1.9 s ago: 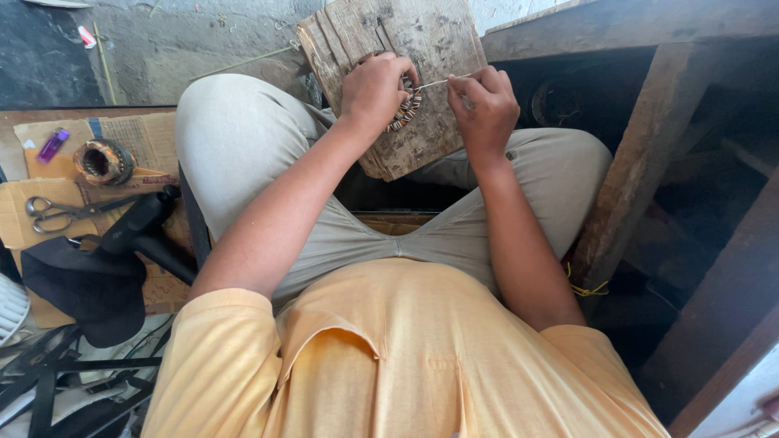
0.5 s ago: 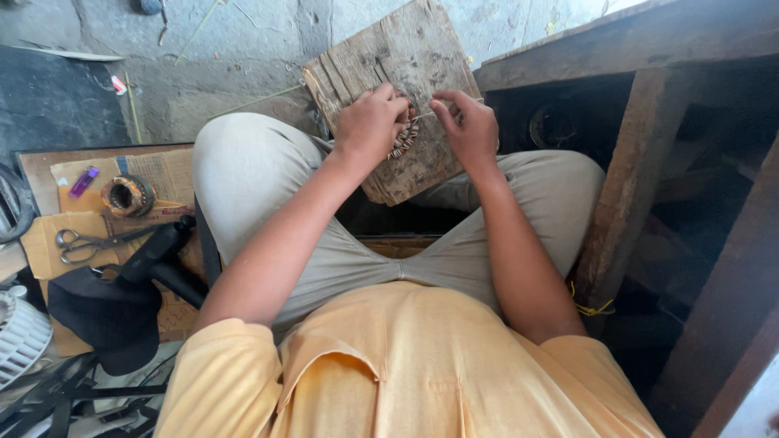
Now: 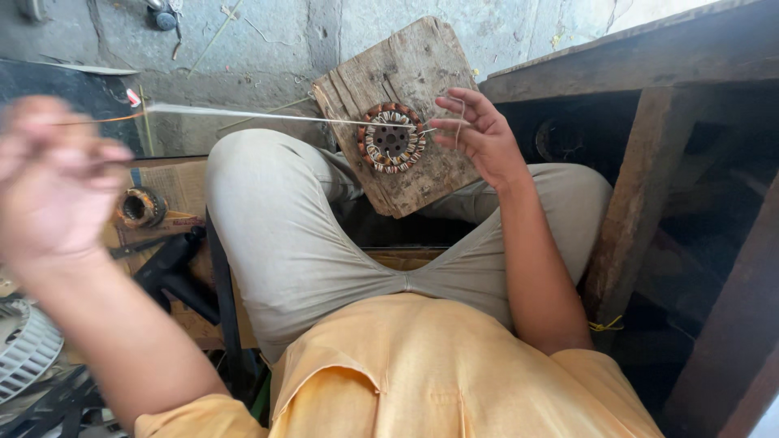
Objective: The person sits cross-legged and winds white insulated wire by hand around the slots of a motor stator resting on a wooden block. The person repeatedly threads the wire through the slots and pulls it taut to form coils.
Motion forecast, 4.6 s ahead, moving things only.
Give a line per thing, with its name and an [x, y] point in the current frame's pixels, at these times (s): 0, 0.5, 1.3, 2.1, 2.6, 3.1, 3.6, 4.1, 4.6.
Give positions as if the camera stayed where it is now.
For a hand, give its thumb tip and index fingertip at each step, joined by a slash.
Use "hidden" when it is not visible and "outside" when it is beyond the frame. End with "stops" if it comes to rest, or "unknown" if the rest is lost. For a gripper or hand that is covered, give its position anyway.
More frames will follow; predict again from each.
white winding wire: [298, 118] [320, 129] [424, 131] [311, 209] [492, 91] [462, 119] [438, 125] [458, 123] [439, 125]
right hand: [457, 124]/[453, 89] [493, 95]/[464, 108] [475, 99]/[471, 103] [408, 137]/[408, 118] [613, 92]/[589, 98] [441, 108]/[444, 91] [448, 101]/[463, 82] [511, 91]/[524, 57] [450, 104]/[452, 96]

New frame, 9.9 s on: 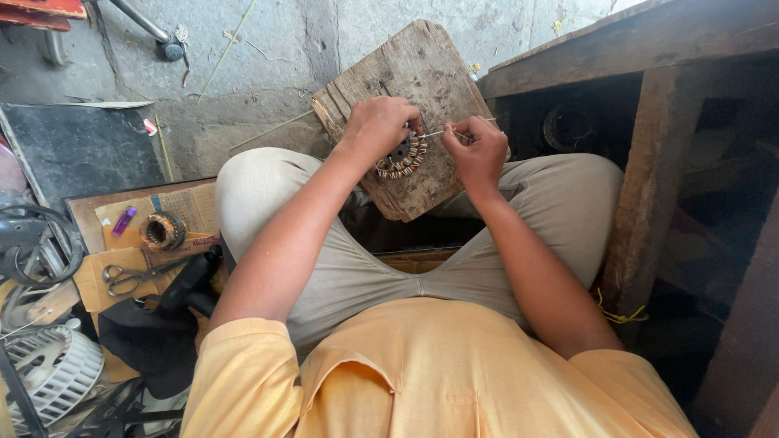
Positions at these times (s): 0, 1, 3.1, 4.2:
white winding wire: [435, 134] [433, 134] [282, 124] [339, 148]
right hand: [447, 125]/[456, 134] [441, 130]/[450, 137] [496, 105]/[527, 46] [457, 130]/[447, 111]

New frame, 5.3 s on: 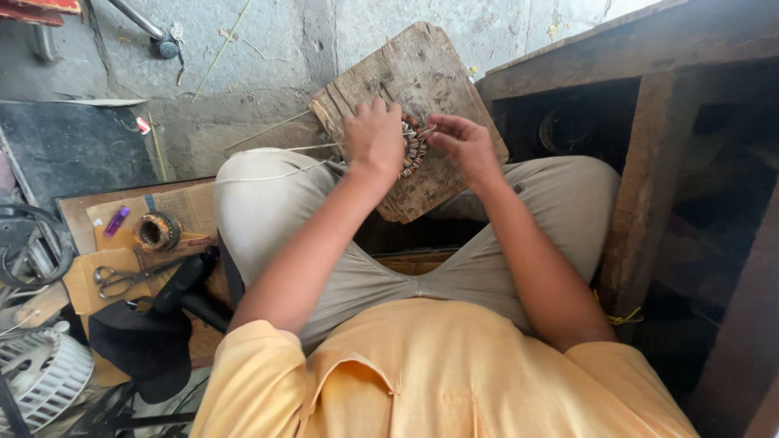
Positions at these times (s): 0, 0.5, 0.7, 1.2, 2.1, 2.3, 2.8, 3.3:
white winding wire: [298, 151] [300, 171] [298, 174] [400, 145] [418, 140] [448, 101] [451, 123] [467, 123]
left hand: [393, 131]/[388, 114] [378, 151]/[381, 150] [375, 149]/[377, 149] [381, 153]/[374, 157] [412, 129]/[407, 148] [396, 102]/[396, 120] [424, 115]/[423, 123] [408, 105]/[402, 116]
right hand: [434, 137]/[431, 120] [431, 133]/[434, 128] [433, 136]/[434, 132] [423, 144]/[422, 139] [426, 159]/[423, 152] [546, 103]/[531, 109] [484, 120]/[492, 100] [577, 92]/[600, 82]

